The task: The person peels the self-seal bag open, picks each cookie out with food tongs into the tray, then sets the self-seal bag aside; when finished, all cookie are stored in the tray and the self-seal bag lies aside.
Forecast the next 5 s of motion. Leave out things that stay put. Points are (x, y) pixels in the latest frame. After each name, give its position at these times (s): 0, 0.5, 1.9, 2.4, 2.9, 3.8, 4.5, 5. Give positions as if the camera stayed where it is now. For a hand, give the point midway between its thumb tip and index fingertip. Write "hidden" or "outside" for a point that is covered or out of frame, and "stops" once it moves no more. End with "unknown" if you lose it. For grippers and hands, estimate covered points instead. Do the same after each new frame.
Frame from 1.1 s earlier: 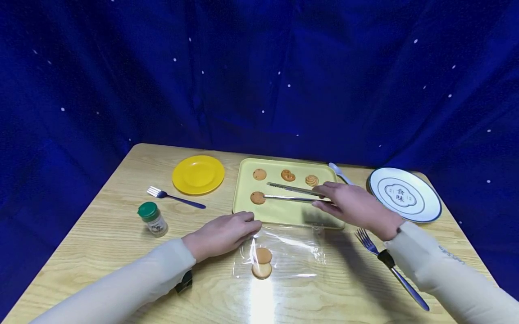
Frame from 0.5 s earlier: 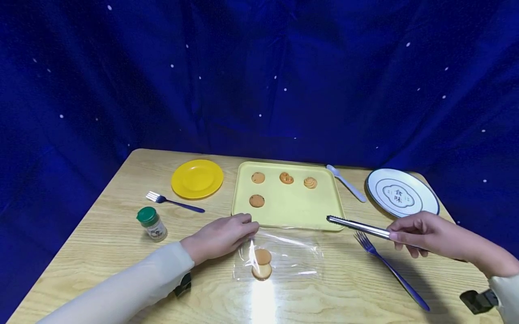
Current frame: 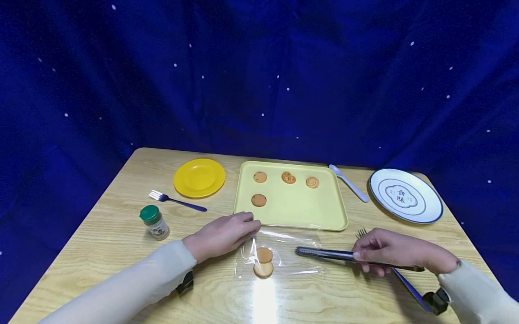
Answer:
metal food tongs: (345, 257) (320, 258) (370, 216) (335, 197) (325, 208) (363, 222) (349, 252) (310, 257)
round golden cookie: (264, 255) (264, 255) (320, 201) (300, 190) (291, 200) stops
right hand: (358, 257) (330, 257) (380, 223) (350, 204) (343, 212) (373, 228) (360, 254) (321, 253)

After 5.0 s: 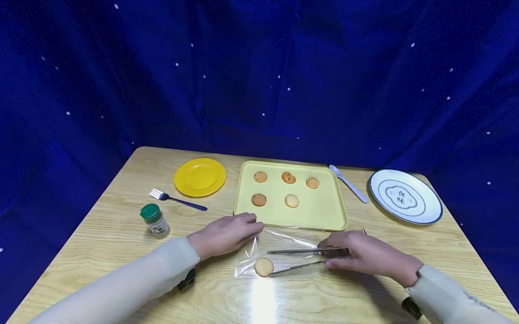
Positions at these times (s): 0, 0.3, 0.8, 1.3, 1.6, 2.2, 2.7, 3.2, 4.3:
metal food tongs: (310, 257) (304, 259) (301, 257) (297, 256) (295, 258) (313, 255) (364, 247) (363, 220) (402, 230)
round pale cookie: (264, 266) (259, 268) (255, 266) (254, 265) (254, 264) (271, 258) (318, 239) (323, 206) (316, 205)
right hand: (320, 253) (314, 254) (312, 255) (307, 251) (304, 253) (324, 253) (373, 249) (368, 224) (402, 233)

